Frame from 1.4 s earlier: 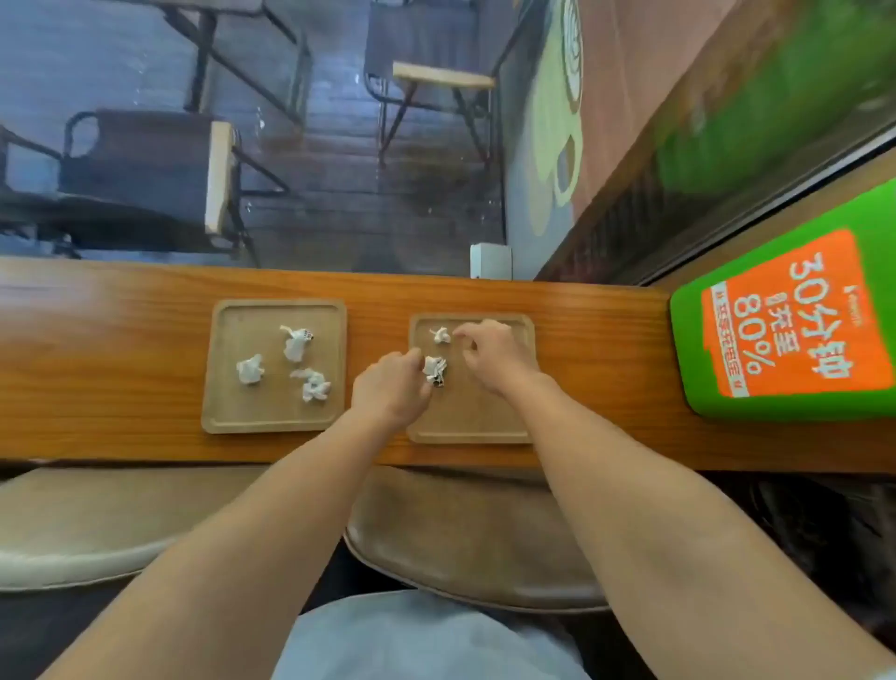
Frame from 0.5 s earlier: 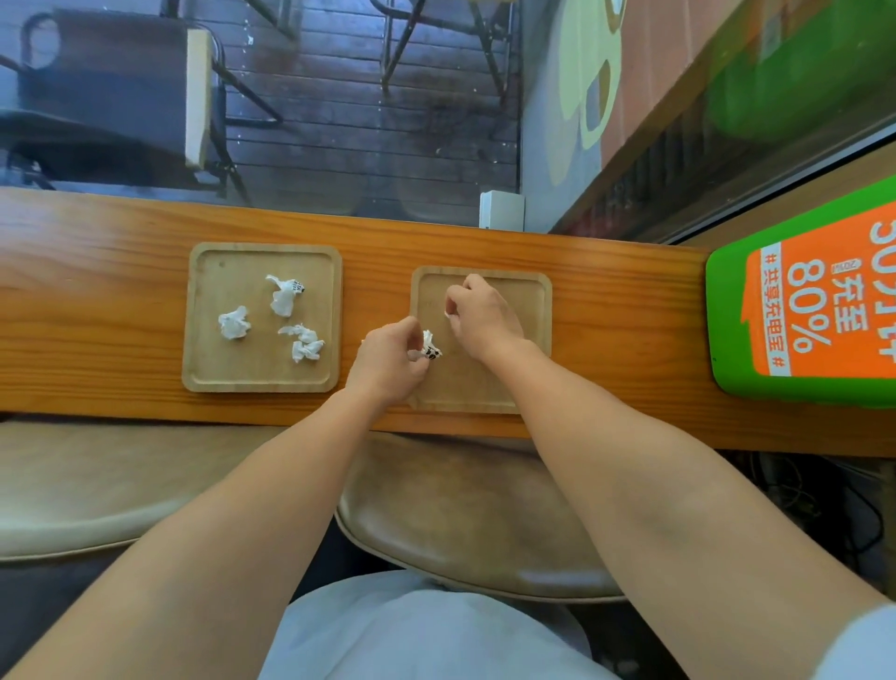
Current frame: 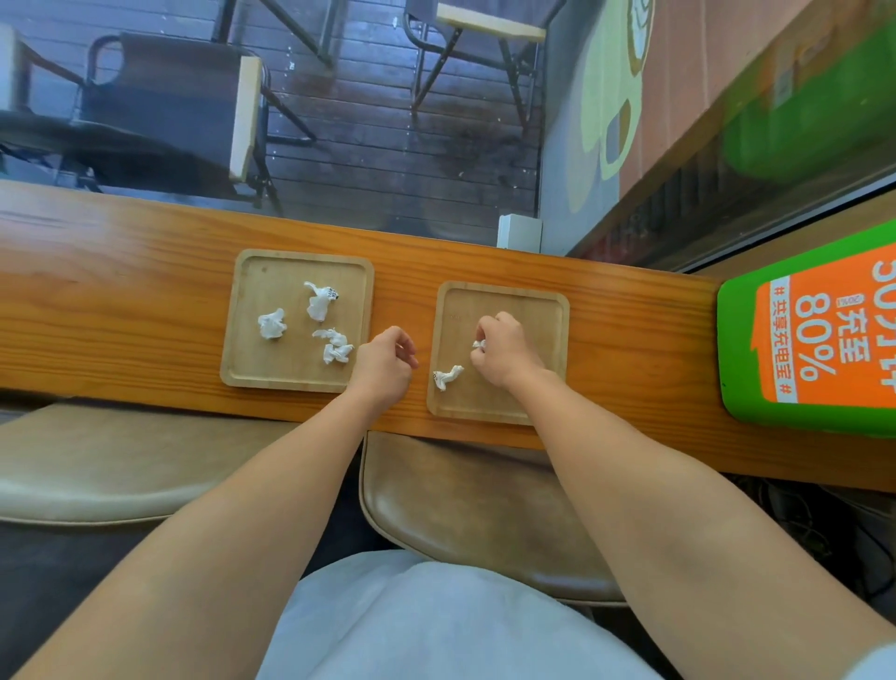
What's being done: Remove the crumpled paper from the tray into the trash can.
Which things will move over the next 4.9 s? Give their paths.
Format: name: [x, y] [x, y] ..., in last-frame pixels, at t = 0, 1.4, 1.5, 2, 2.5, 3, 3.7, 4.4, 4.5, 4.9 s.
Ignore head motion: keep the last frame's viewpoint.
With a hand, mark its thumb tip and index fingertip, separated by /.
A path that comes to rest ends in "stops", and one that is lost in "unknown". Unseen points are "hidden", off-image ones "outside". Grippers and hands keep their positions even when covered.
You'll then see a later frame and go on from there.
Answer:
left hand: [394, 364]/[413, 354] [397, 367]/[402, 356] [400, 369]/[400, 365] [377, 380]/[376, 380] [314, 351]/[303, 363] [251, 321]/[233, 314] [285, 323]/[276, 322] [272, 323]/[284, 334] [286, 326]/[293, 335] [331, 335]/[338, 317]
right hand: [477, 346]/[478, 344] [441, 382]/[448, 377] [445, 384]/[451, 382] [461, 389]/[451, 387] [396, 352]/[399, 361] [316, 319]/[328, 294] [322, 305]/[318, 298] [368, 350]/[360, 349] [367, 349]/[360, 358] [341, 354]/[353, 355]

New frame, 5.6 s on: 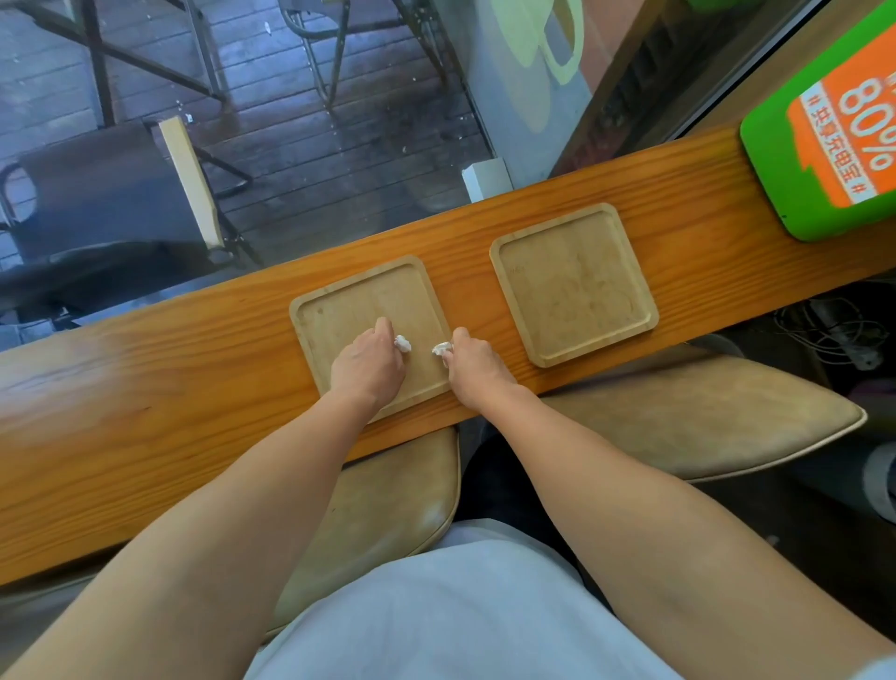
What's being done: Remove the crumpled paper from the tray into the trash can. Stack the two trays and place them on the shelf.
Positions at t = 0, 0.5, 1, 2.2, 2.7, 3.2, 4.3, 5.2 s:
left hand: [389, 339]/[390, 344] [421, 345]/[415, 341] [393, 366]/[390, 376] [711, 620]/[691, 605] outside [891, 467]/[877, 458] [680, 381]/[683, 369] outside
right hand: [446, 350]/[455, 354] [463, 351]/[461, 350] [460, 361]/[470, 372] outside outside outside [691, 389]/[707, 371] outside

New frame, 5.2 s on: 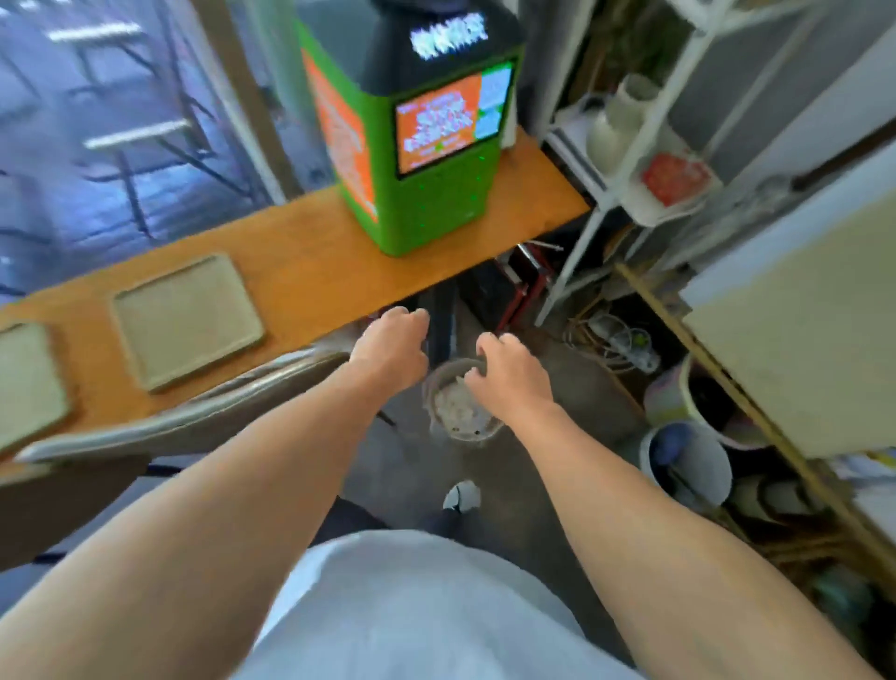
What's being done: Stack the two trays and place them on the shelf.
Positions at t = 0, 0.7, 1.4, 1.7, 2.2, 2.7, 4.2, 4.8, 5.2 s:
darker square wooden tray: [186, 320] [186, 320] [186, 320] [186, 320] [187, 316] [199, 329] outside outside outside
left hand: [417, 352]/[416, 335] outside [83, 313]/[80, 326] [124, 322]/[120, 333] [157, 339]/[122, 342] [149, 327]/[151, 370] outside outside outside
right hand: [475, 366]/[481, 354] [110, 404]/[135, 388] [182, 290]/[196, 286] [205, 295]/[216, 284] [217, 307]/[248, 281] [207, 288]/[258, 309] outside/[32, 350] [4, 353]/[75, 335] [14, 356]/[71, 332]

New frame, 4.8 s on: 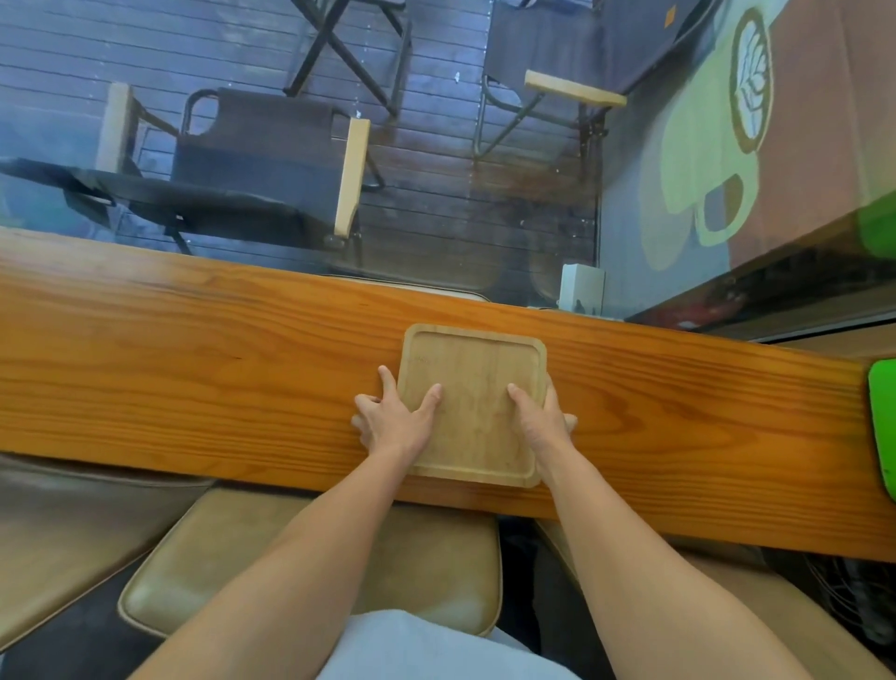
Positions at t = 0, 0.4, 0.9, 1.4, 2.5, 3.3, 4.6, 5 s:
darker square wooden tray: [470, 404] [471, 401] [464, 400] [468, 413] [599, 459] outside outside outside
lighter square wooden tray: hidden hidden [464, 405] [467, 417] [595, 462] outside outside outside
left hand: [436, 383]/[379, 366] [437, 383]/[377, 364] [427, 386]/[392, 401] [416, 379]/[389, 405] [596, 414]/[545, 408] outside outside outside
right hand: [512, 380]/[547, 375] [513, 383]/[549, 373] [512, 402]/[539, 401] [525, 386]/[551, 414] [688, 469]/[704, 481] outside outside outside

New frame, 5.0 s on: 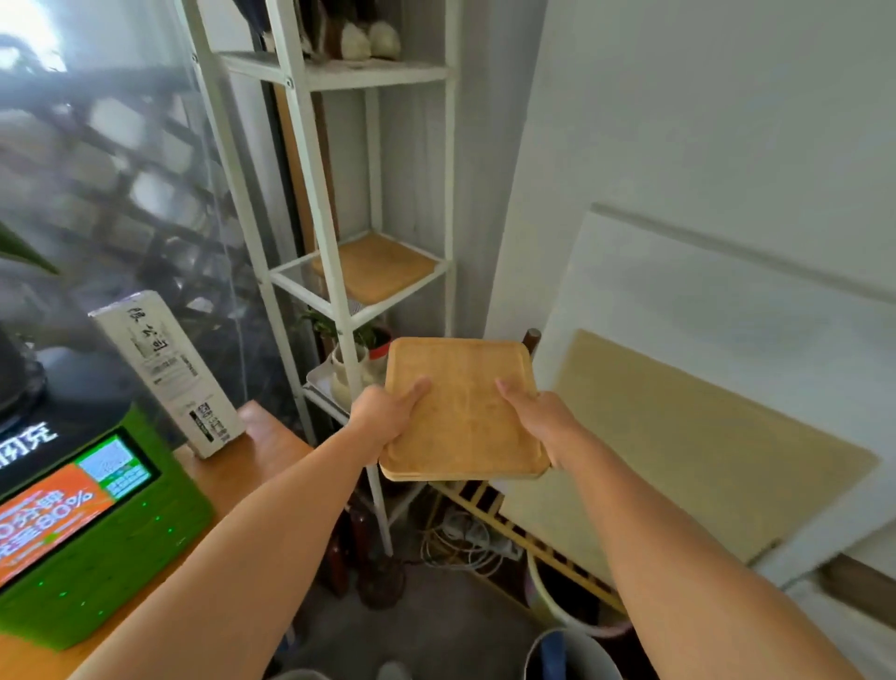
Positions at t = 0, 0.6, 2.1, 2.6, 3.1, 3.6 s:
darker square wooden tray: [462, 407] [434, 283] [373, 263] stops
lighter square wooden tray: [462, 412] [435, 287] [375, 266] stops
left hand: [429, 370]/[404, 394] [402, 253]/[379, 285] [335, 252]/[328, 284] [328, 258]/[325, 281] [333, 264]/[319, 264] [318, 251]/[322, 271]
right hand: [496, 370]/[510, 401] [449, 242]/[469, 276] [374, 226]/[388, 249] [377, 235]/[388, 248] [391, 231]/[390, 241] [401, 210]/[385, 234]

